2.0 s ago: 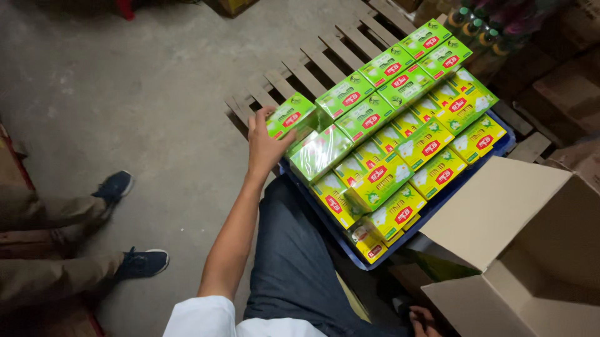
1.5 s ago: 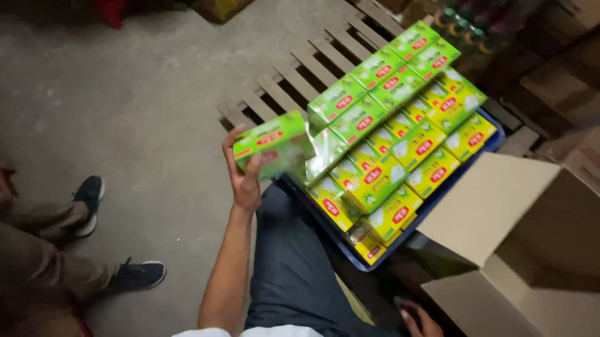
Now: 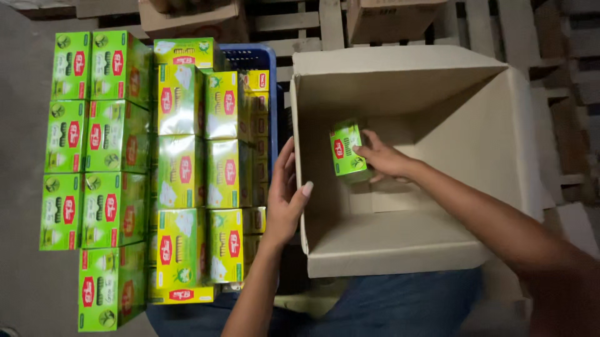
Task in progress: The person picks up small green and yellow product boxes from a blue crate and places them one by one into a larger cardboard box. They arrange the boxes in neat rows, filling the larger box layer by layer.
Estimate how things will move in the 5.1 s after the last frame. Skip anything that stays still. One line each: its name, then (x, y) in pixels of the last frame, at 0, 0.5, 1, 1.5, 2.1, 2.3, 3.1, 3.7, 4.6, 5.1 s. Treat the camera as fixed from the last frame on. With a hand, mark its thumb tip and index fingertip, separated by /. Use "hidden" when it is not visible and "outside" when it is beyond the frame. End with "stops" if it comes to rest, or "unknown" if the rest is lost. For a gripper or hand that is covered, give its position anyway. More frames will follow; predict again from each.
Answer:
small green tea box: (348, 152) (320, 140) (313, 141) stops
small green tea box: (109, 287) (109, 287) (109, 287) (109, 287) (109, 287) (103, 279) (107, 294) (317, 256) (359, 154) (332, 143)
left hand: (314, 189)/(293, 145) (312, 192)/(296, 151) (312, 193)/(290, 151) (311, 193)/(283, 151) (174, 277)/(163, 251) (89, 321)/(47, 308) outside (316, 331)/(255, 293) (304, 214)/(291, 178) (307, 213)/(288, 178)
right hand: (352, 153)/(362, 137) (331, 153)/(332, 147) (317, 152)/(311, 148) (332, 154)/(332, 156) (379, 211)/(370, 184) (382, 209)/(372, 180) (366, 195)/(361, 182) (322, 314)/(337, 243) (360, 156)/(364, 151) (336, 147)/(342, 157)

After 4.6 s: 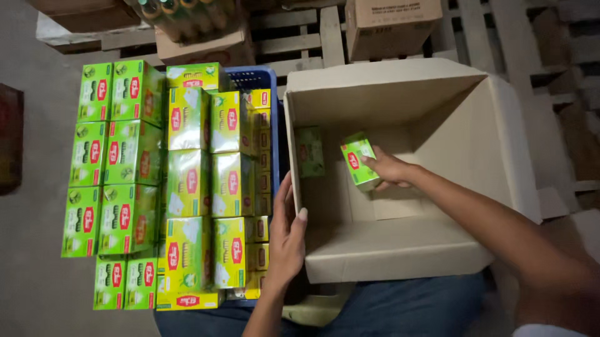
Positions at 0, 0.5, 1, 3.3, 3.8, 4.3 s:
small green tea box: (360, 161) (334, 153) (332, 153) hidden hidden (334, 152)
small green tea box: (82, 222) (82, 222) (82, 222) (57, 224) (38, 287) (258, 290)
left hand: (301, 215)/(289, 181) (303, 213)/(287, 183) (303, 215)/(284, 185) (77, 229)/(60, 231) (14, 306)/(30, 285) outside/(226, 281)
right hand: (359, 162)/(364, 158) (337, 155)/(344, 165) (333, 153)/(342, 165) unknown

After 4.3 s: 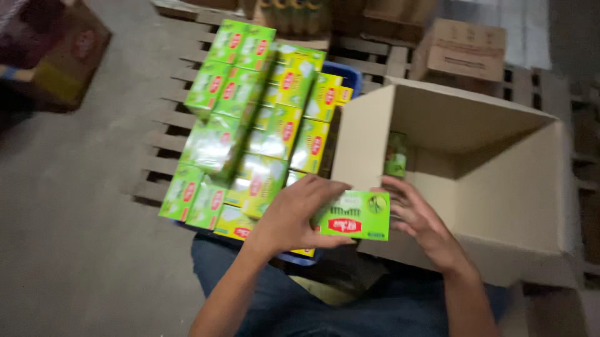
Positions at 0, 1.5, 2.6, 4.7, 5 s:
small green tea box: (354, 215) (430, 166) (420, 160) (414, 159) (414, 159)
left hand: (350, 245)/(347, 192) (397, 174)/(386, 143) (399, 174)/(383, 145) (238, 156)/(201, 141) (232, 161)/(195, 141)
right hand: (399, 211)/(385, 185) (431, 171)/(431, 179) (397, 173)/(412, 160) unknown

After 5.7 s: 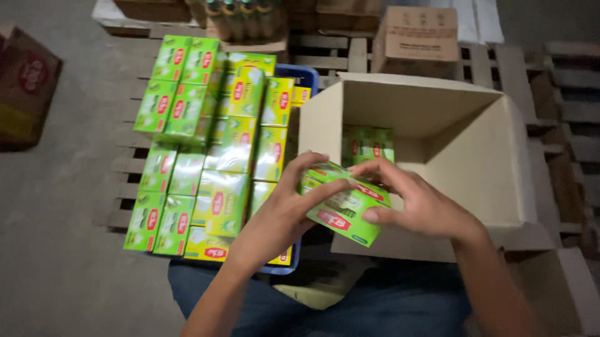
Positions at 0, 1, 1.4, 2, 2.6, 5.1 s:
small green tea box: (345, 204) (411, 161) (407, 161) (406, 154) stops
small green tea box: (156, 106) (156, 106) (156, 106) (156, 106) (156, 106) (120, 112)
left hand: (314, 218)/(351, 190) (346, 168)/(346, 127) (347, 168)/(344, 129) (348, 168)/(347, 130) (348, 165)/(342, 129) (133, 131)/(96, 116)
right hand: (363, 220)/(354, 182) (416, 158)/(416, 165) (413, 164)/(409, 165) (406, 159)/(408, 165) (403, 158)/(405, 168) unknown

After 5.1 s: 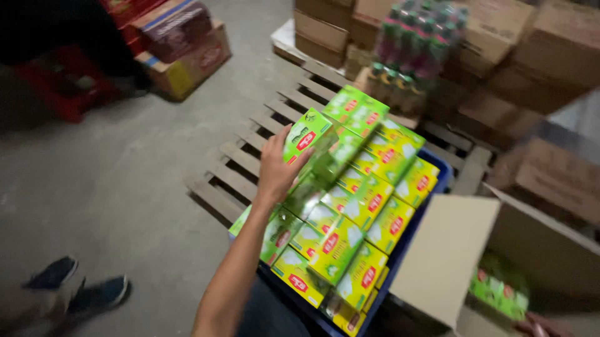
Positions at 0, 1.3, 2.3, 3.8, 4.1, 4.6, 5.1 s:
small green tea box: (308, 137) (579, 330) (553, 314) (555, 319) stops
left hand: (314, 158)/(291, 132) (506, 327)/(537, 297) (512, 323)/(535, 299) (515, 321)/(529, 306) (513, 320)/(528, 307) (511, 323)/(529, 305) (494, 288)/(504, 250)

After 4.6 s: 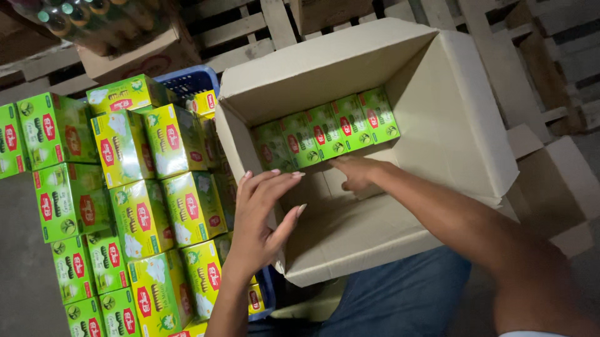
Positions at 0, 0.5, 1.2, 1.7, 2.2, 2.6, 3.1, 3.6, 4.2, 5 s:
left hand: (303, 214)/(302, 184) (268, 201)/(238, 162) (267, 201)/(237, 162) (267, 203)/(237, 164) (264, 202)/(235, 162) (265, 203)/(236, 164) (264, 202)/(236, 164) (263, 204)/(237, 165) (261, 205)/(239, 166) (177, 309)/(189, 267)
right hand: (342, 191)/(328, 170) (334, 179)/(318, 160) (337, 181)/(317, 161) (338, 166)/(325, 142) (346, 165)/(344, 135) (347, 180)/(344, 173) (352, 180)/(357, 174) (375, 169)/(384, 164) (359, 155)/(363, 150) (326, 229)/(317, 203)

